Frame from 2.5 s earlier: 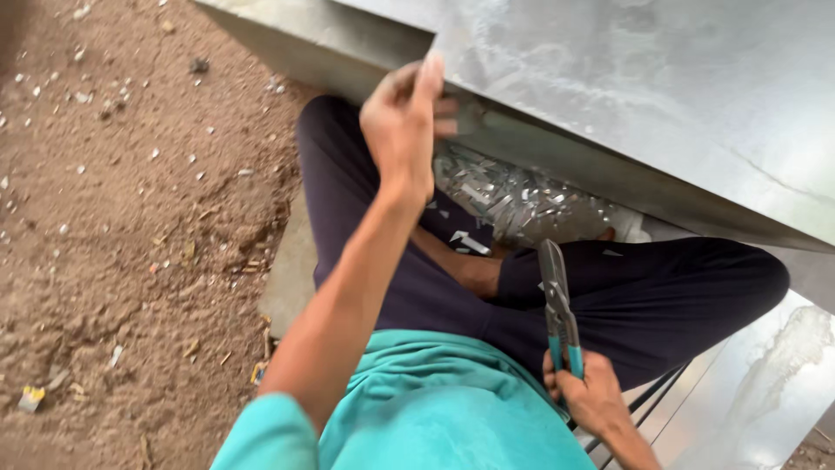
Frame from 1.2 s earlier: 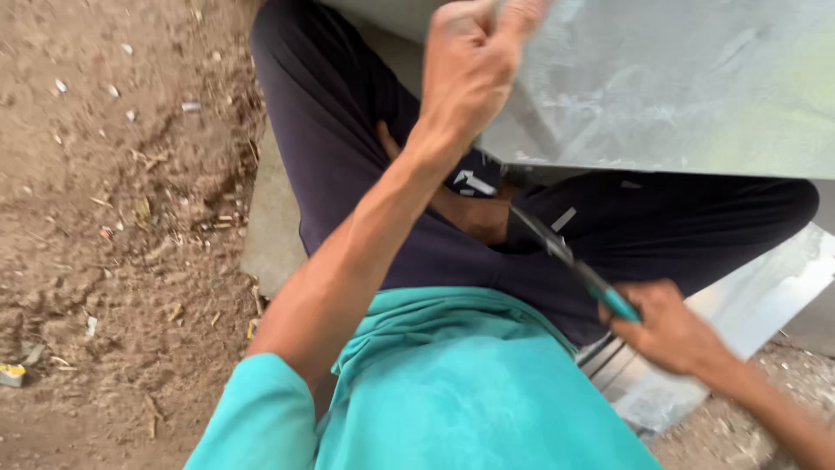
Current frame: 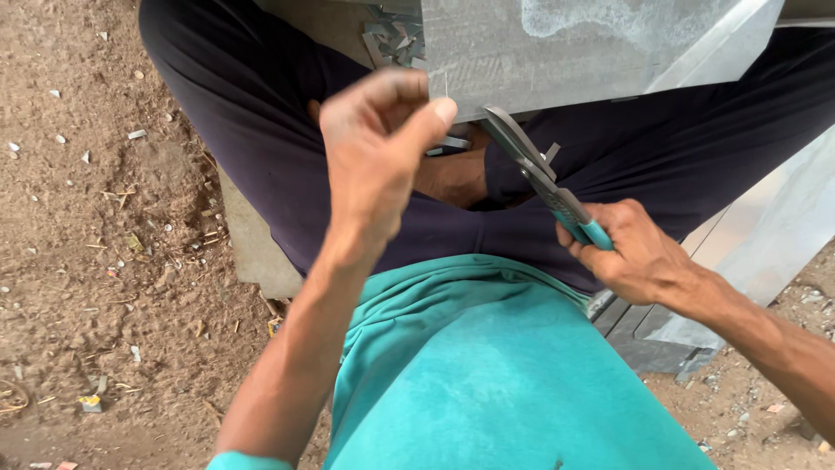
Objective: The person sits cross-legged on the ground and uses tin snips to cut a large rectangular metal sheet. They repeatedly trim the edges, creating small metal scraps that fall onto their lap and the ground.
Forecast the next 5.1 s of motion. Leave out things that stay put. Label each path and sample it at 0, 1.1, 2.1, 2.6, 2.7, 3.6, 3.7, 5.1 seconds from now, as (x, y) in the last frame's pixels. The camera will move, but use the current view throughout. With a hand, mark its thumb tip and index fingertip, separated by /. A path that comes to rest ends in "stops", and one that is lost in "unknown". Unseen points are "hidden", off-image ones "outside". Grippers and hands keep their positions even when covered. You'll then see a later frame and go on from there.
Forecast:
tin snips with teal handles: (545, 183) (581, 207) (468, 193) (475, 180) (480, 180) (564, 203) (561, 200) (533, 202)
metal sheet with white stains: (587, 50) (436, 33) (422, 59) (430, 53) (436, 48) (403, 18) (401, 19) outside
left hand: (443, 91)/(438, 91) (594, 116)/(586, 102) (383, 154)/(337, 82) (377, 154)/(358, 81) (367, 158)/(362, 93) (570, 143)/(560, 128) (569, 143)/(561, 127) outside
right hand: (578, 249)/(577, 251) (560, 285)/(541, 266) (505, 283)/(464, 218) (512, 249)/(498, 247) (522, 254)/(507, 246) (535, 287)/(519, 243) (532, 275)/(516, 252) (518, 274)/(503, 266)

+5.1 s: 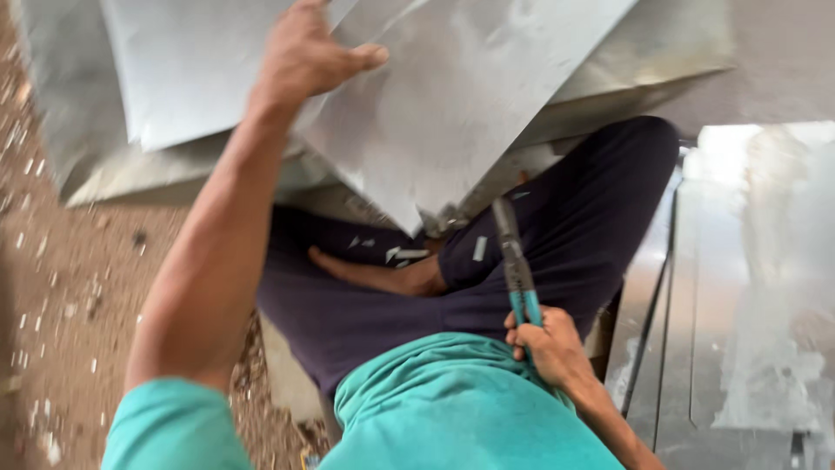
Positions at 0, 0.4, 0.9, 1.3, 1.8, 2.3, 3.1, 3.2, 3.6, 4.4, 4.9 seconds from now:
tin snips with teal handles: (517, 268) (481, 249) (498, 268) (496, 231) (518, 245) (465, 247) (493, 289) (492, 289) (469, 252) (438, 232) (424, 212)
metal sheet with white stains: (457, 91) (738, 205) (805, 312) (708, 259) stops
scratched grey metal sheet: (189, 65) (189, 65) (189, 65) (189, 65) (400, 46) (444, 67) (444, 67) (444, 67) (444, 67) (392, 82) (361, 113)
left hand: (379, 59)/outside (777, 192)/(743, 118) (740, 326)/(745, 287) (619, 260)/(637, 253) (344, 95)/(320, 67) (433, 214)/(465, 242) (464, 268)/(493, 290) (463, 265)/(488, 284) (434, 244)/(462, 261) (306, 210)/(308, 201) (294, 215)/(284, 225)
right hand: (520, 332)/(509, 328) (484, 337)/(487, 321) (496, 326)/(485, 325) (502, 313)/(489, 313) (522, 305)/(510, 306) (492, 320)/(515, 335) (491, 266)/(493, 257) (489, 258)/(489, 257) (465, 331)/(461, 287) (489, 275)/(465, 254) (460, 234)/(457, 231)

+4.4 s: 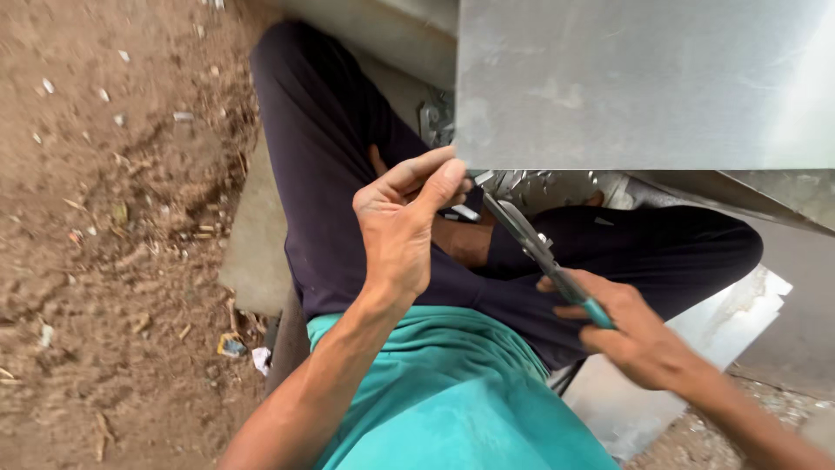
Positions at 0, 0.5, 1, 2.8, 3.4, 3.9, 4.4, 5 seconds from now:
tin snips with teal handles: (541, 255) (539, 226) (571, 265) (599, 286) (613, 309) (591, 322) (547, 261) (545, 255)
scratched grey metal sheet: (646, 85) (579, 92) (635, 96) (659, 198) (554, 142) (565, 125) (573, 153) (569, 151)
left hand: (453, 172)/(452, 155) (433, 168)/(394, 161) (507, 16)/(466, 82) (616, 114)/(574, 158) (659, 235)/(640, 225) (673, 197)/(655, 190) (529, 203)/(507, 148) (519, 199)/(502, 144)
right hand: (592, 338)/(557, 293) (600, 291)/(571, 270) (620, 325)/(618, 320) (624, 344)/(609, 336) (590, 373)/(570, 344) (585, 385)/(567, 376) (581, 341)/(537, 289) (567, 319)/(550, 310)

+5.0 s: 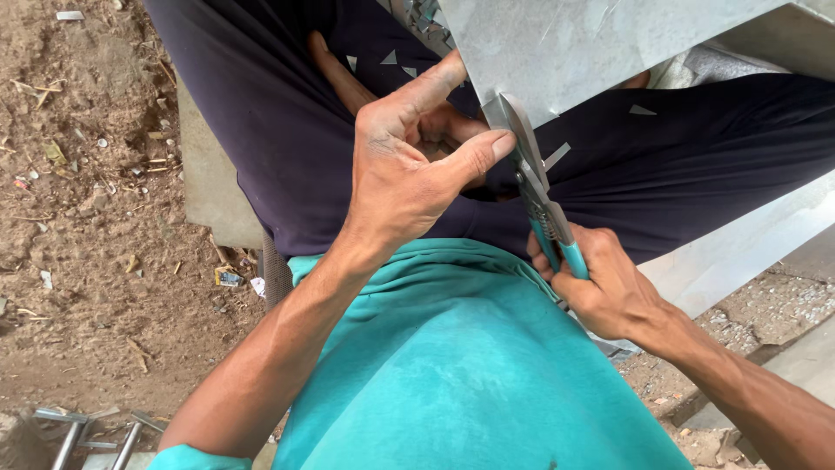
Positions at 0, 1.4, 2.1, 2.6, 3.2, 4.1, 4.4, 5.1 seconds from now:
tin snips with teal handles: (540, 193) (632, 216) (600, 251) (635, 243) (544, 160) (586, 200) (599, 215) (599, 198)
scratched grey metal sheet: (587, 46) outside outside outside outside (575, 2) (538, 24) (529, 37)
left hand: (500, 143)/(477, 50) (695, 152)/(685, 143) (677, 156)/(661, 147) outside/(821, 27) (497, 30)/(509, 25) (518, 7)/(502, 84) (631, 120)/(621, 111) (633, 134)/(629, 120)
right hand: (558, 276)/(540, 260) (585, 292)/(573, 242) (568, 300)/(559, 293) (579, 295)/(574, 288) (532, 268)/(506, 223) (594, 275)/(576, 253) (559, 301)/(540, 245) (550, 267)/(538, 243)

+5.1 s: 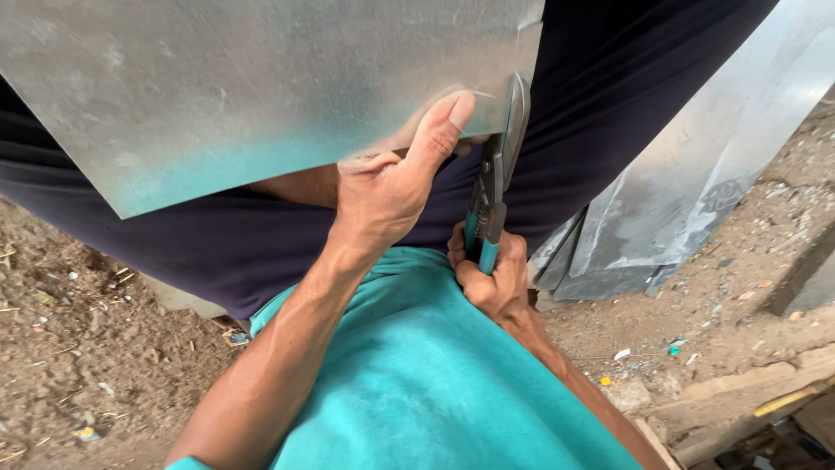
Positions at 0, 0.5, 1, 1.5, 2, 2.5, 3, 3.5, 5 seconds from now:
tin snips with teal handles: (498, 176) (506, 173) (449, 177) (359, 146) (386, 186) (398, 144) (482, 199) (538, 186) (510, 209)
scratched grey metal sheet: (287, 85) (306, 79) outside outside outside outside outside outside (377, 41)
left hand: (455, 123)/(459, 101) (464, 141)/(470, 123) (188, 165)/(160, 126) (159, 178)/(100, 113) (208, 149)/(152, 82) (260, 127)/(211, 65) (301, 120)/(245, 54) (303, 118)/(301, 83) (498, 126)/(493, 130)
right hand: (469, 270)/(454, 247) (468, 258)/(453, 240) (490, 275)/(452, 227) (420, 238)/(391, 202) (417, 280)/(384, 216) (421, 240)/(414, 232) (502, 280)/(485, 273) (524, 269)/(504, 256) (488, 296)/(473, 273)

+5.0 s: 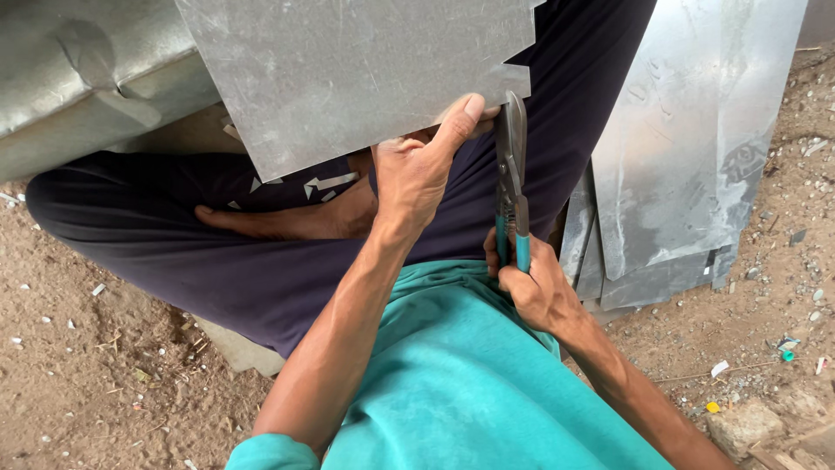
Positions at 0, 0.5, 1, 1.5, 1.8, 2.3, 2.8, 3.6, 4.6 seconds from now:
tin snips with teal handles: (513, 189) (510, 203) (420, 210) (470, 218) (429, 204) (456, 190) (486, 163) (385, 184) (496, 178)
scratched grey metal sheet: (365, 72) (362, 65) (495, 41) outside outside (769, 124) (705, 112) stops
smooth grey metal sheet: hidden hidden hidden outside outside outside outside outside (303, 100)
left hand: (470, 109)/(472, 116) (275, 147)/(256, 128) (321, 176)/(284, 166) (274, 77)/outside (564, 144)/(555, 42) (707, 304)/(685, 284) outside (217, 163)/(189, 107) (406, 112)/(416, 111)
right hand: (508, 276)/(492, 258) (522, 288)/(504, 268) (469, 296)/(441, 267) (512, 273)/(503, 267) (470, 261)/(469, 261) (469, 265)/(454, 264) (512, 236)/(495, 238) (427, 281)/(405, 243) (497, 279)/(473, 231)

